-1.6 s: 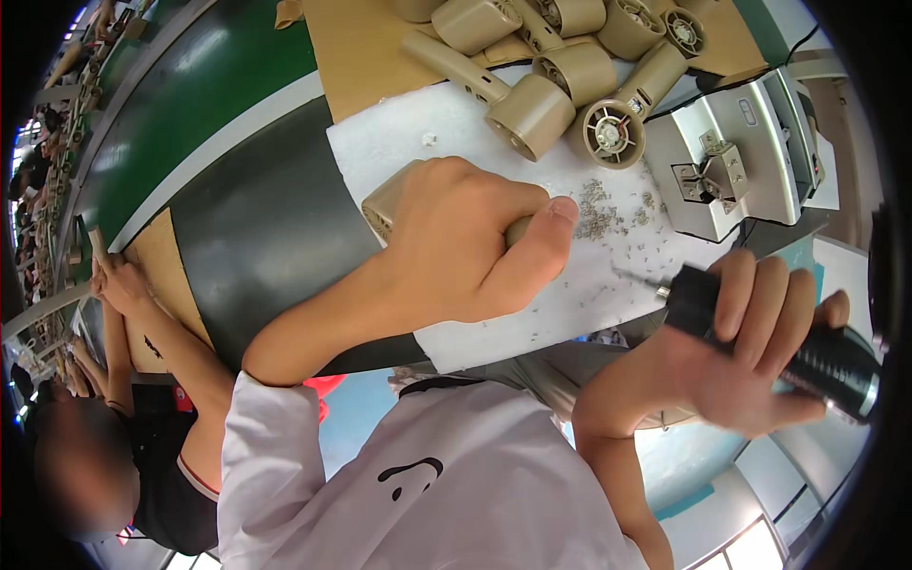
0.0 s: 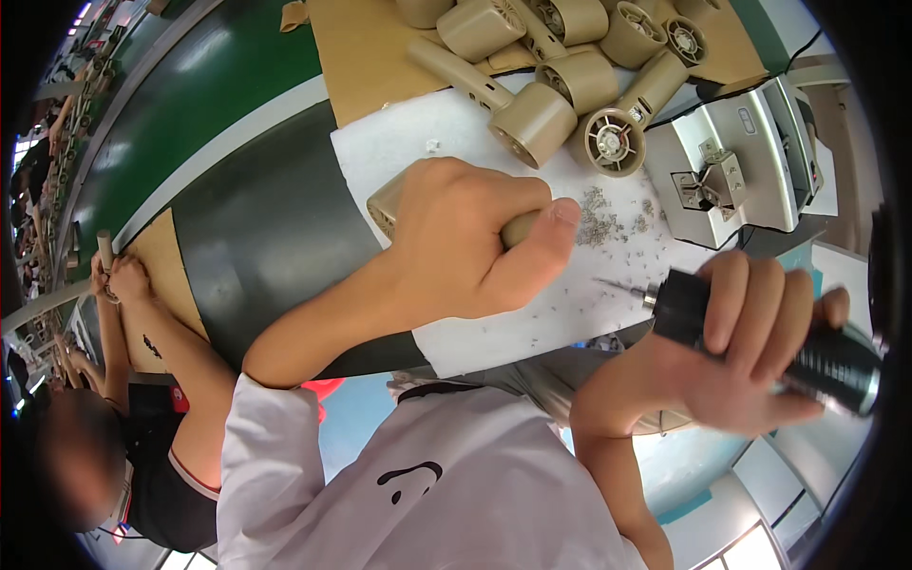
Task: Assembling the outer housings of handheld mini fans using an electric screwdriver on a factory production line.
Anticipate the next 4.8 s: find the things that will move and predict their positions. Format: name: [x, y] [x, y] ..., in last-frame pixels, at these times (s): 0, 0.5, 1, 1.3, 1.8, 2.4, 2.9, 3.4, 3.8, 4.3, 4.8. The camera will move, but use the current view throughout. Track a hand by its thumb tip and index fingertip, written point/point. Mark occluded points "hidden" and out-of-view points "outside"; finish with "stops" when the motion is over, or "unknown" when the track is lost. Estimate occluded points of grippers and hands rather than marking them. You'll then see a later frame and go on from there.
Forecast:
black electric screwdriver: [755, 339] [730, 353] [778, 290] [819, 220] [787, 255] [746, 341] [755, 304] [805, 201] [762, 330] [734, 319] [732, 321]
beige handheld mini fan: [445, 217] [433, 228] [302, 122] [225, 121] [225, 121] [225, 121] hidden hidden hidden hidden hidden
beige handheld mini fan: [506, 104] [506, 104] [506, 104] [503, 104] [465, 166] [470, 228] [477, 231] [474, 225] [461, 218] [454, 220] [457, 224]
left hand: [561, 217]/[501, 250] [549, 215]/[512, 246] [409, 66]/[385, 74] [415, 73]/[432, 28] [549, 230]/[542, 157] [575, 291]/[560, 250] [582, 307]/[560, 264] [578, 261]/[539, 260] [564, 229]/[533, 253] stops
right hand: [826, 401]/[838, 317] [801, 454]/[820, 325] [821, 383]/[836, 259] [862, 304]/[836, 173] [847, 314]/[833, 223] [820, 427]/[836, 322] [825, 399]/[836, 276] [856, 251]/[807, 148] [837, 380]/[838, 303] [814, 382]/[811, 298] [814, 382]/[805, 299]

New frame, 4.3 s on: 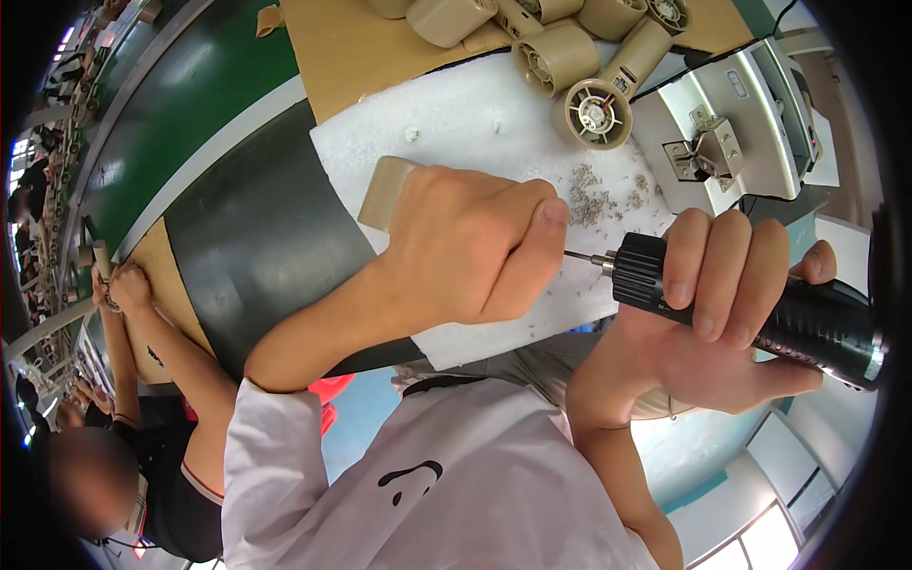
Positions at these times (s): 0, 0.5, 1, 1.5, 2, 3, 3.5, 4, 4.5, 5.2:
black electric screwdriver: [738, 302] [736, 305] [759, 262] [838, 207] [820, 158] [756, 374] [731, 370] [723, 356] [724, 336] [743, 284]
beige handheld mini fan: [435, 211] [439, 215] [365, 160] [259, 104] [259, 104] [259, 104] [259, 104] hidden hidden hidden
beige handheld mini fan: [452, 14] [452, 14] [452, 14] [453, 9] [334, 86] [440, 220] [447, 222] [448, 227] [450, 229] [456, 230]
left hand: [552, 214]/[521, 242] [554, 216]/[518, 247] [479, 124]/[453, 146] outside [411, 70]/[409, 26] [554, 272]/[517, 223] [553, 281]/[515, 237] [552, 282]/[518, 243] [551, 281]/[517, 247] [560, 292]/[517, 251]
right hand: [827, 370]/[822, 277] [826, 370]/[816, 279] [837, 348]/[842, 216] unknown

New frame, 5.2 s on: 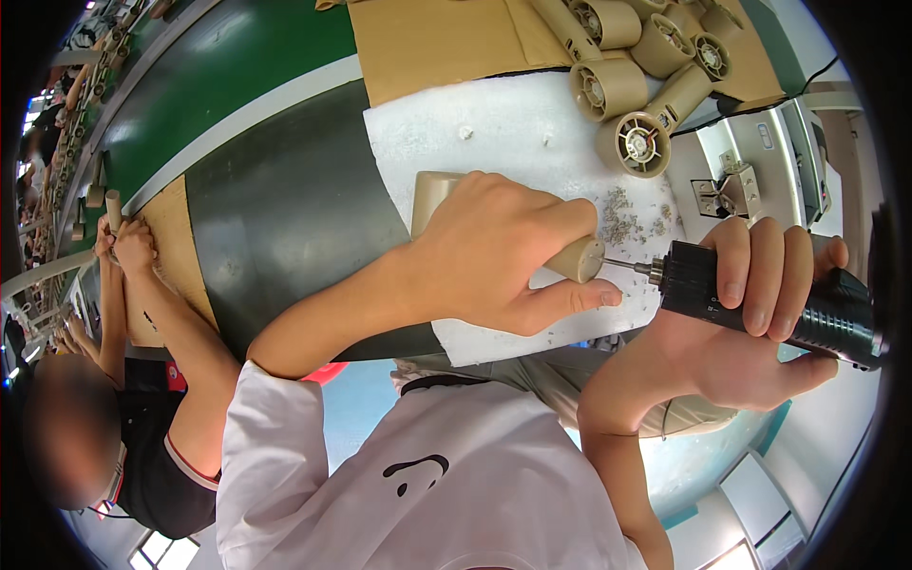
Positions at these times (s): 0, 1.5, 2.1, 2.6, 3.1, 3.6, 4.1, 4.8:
black electric screwdriver: [762, 299] [810, 322] [828, 228] [792, 332] [764, 347] [807, 287] [819, 243] [777, 323]
beige handheld mini fan: [499, 228] [825, 332] [535, 197] [513, 228] [493, 236] [498, 226] [518, 201] [505, 216]
left hand: [593, 298]/[558, 254] [749, 341]/[757, 262] [583, 240]/[531, 223] [588, 273]/[534, 272] [580, 270]/[539, 276] [596, 267]/[536, 269] [597, 211]/[543, 257] [592, 212]/[543, 258]
right hand: [828, 353]/[842, 257] [828, 375]/[838, 298] [862, 288]/[828, 173] [843, 381]/[849, 313] [828, 423]/[835, 322] [848, 381]/[858, 261] [862, 322]/[845, 195] [839, 373]/[848, 285]

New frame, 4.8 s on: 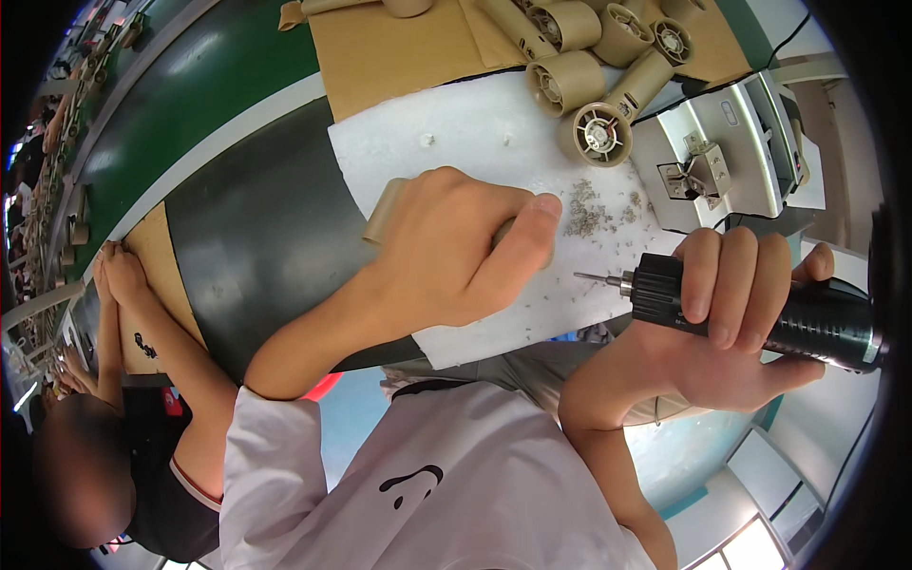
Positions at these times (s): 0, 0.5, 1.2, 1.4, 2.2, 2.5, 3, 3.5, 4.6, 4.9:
black electric screwdriver: [748, 308] [788, 181] [740, 304] [725, 298] [802, 274] [809, 192] [788, 296] [746, 295] [807, 192] [793, 185]
beige handheld mini fan: [445, 228] [454, 222] [435, 232] [425, 235] [283, 60] [283, 60] [283, 60] [283, 60] hidden hidden
beige handheld mini fan: [551, 66] [551, 66] [551, 66] [551, 66] [542, 56] [482, 50] [473, 207] [468, 211] [471, 205] [473, 202]
left hand: [547, 214]/[504, 263] [534, 214]/[501, 262] [545, 219]/[500, 267] [547, 220]/[495, 264] [522, 13]/[482, 26] outside/[474, 2] [570, 237]/[519, 240] [575, 248]/[514, 243] [587, 229]/[509, 239] [584, 214]/[508, 235]
right hand: [824, 352]/[822, 262] [849, 243]/[801, 127] [813, 368]/[811, 275] [811, 365]/[799, 259] [835, 341]/[831, 224] [847, 252]/[797, 137] [843, 355]/[848, 260] [822, 374]/[822, 255] [862, 263]/[817, 142] [850, 239]/[798, 134]

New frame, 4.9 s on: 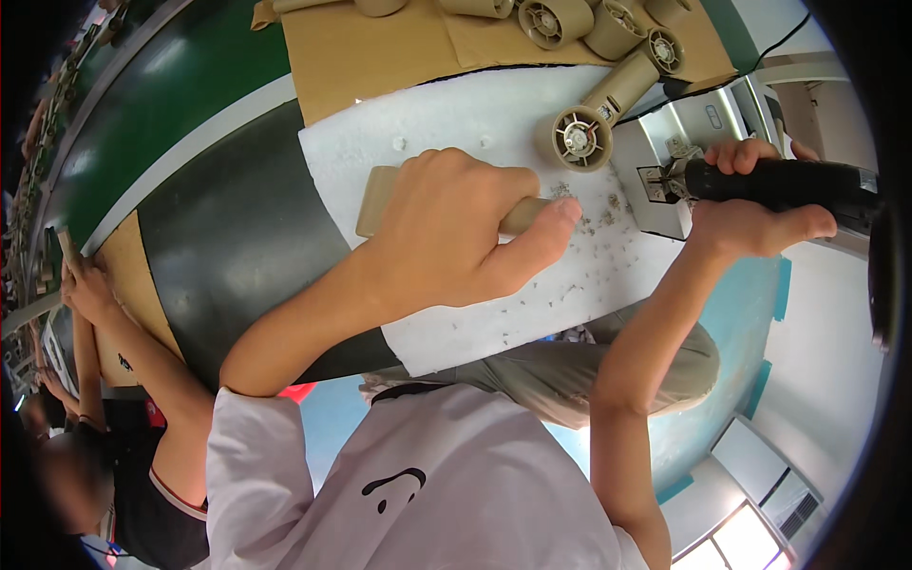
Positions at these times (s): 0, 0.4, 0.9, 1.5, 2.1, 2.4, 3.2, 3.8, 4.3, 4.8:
black electric screwdriver: [777, 185] [747, 279] [724, 286] [767, 305] [781, 470] [748, 486] [804, 212] [791, 188] [778, 143] [776, 282]
beige handheld mini fan: [447, 208] [441, 207] [430, 209] [295, 129] [284, 116] [284, 116] [284, 116] hidden hidden hidden
beige handheld mini fan: [597, 115] [597, 115] [597, 115] [597, 115] [566, 95] [566, 95] [457, 186] [466, 169] [470, 194] [464, 195]
left hand: [562, 217]/[484, 241] [556, 208]/[490, 239] [537, 204]/[488, 237] [438, 76]/[407, 97] [607, 77]/[578, 79] [601, 61]/[586, 62] [537, 170]/[484, 202] [575, 199]/[520, 204] [575, 227]/[518, 229] [566, 226]/[513, 230]
right hand: [836, 239]/[782, 134] [815, 371]/[827, 254] [805, 376]/[807, 258] [804, 354]/[808, 267] [782, 512]/[817, 451] [758, 514]/[780, 467] [834, 269]/[797, 167] [825, 253]/[770, 124] [827, 188]/[757, 97] [828, 346]/[835, 251]

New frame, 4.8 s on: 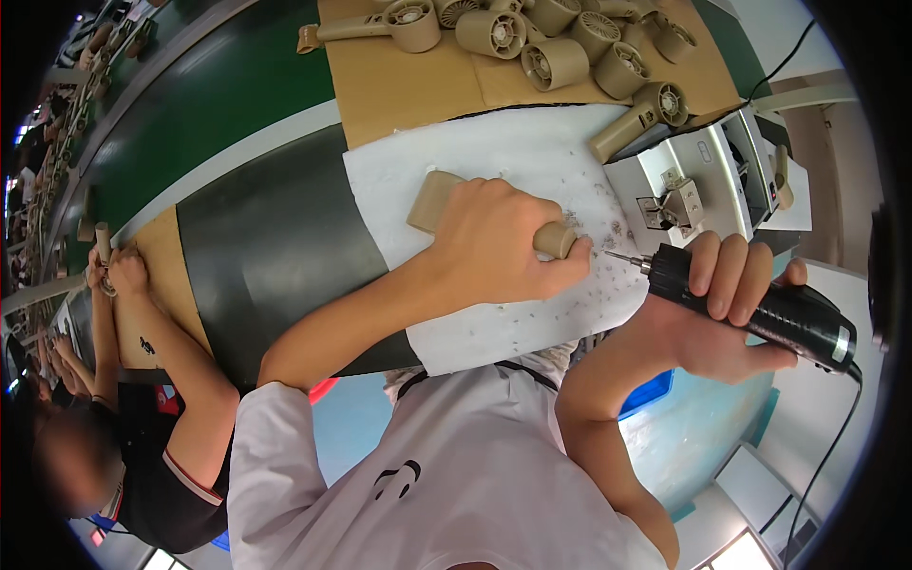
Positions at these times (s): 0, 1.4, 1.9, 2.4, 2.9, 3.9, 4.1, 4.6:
black electric screwdriver: [748, 302] [746, 282] [724, 297] [722, 301] [757, 216] [711, 339] [706, 338] [740, 305]
beige handheld mini fan: [487, 221] [480, 226] [481, 238] [481, 232] [488, 232] [489, 242] [485, 239] [314, 116]
left hand: [571, 251]/[527, 253] [561, 256]/[521, 261] [562, 271]/[524, 268] [563, 268]/[519, 268] [544, 217]/[505, 259] [560, 243]/[529, 271] [556, 234]/[524, 266] [406, 58]/[383, 75]
right hand: [802, 361]/[801, 273] [799, 336]/[792, 243] [787, 359]/[795, 252] [788, 380]/[793, 264] [802, 263]/[761, 169] [792, 412]/[778, 308] [784, 420]/[773, 314] [784, 355]/[769, 256]

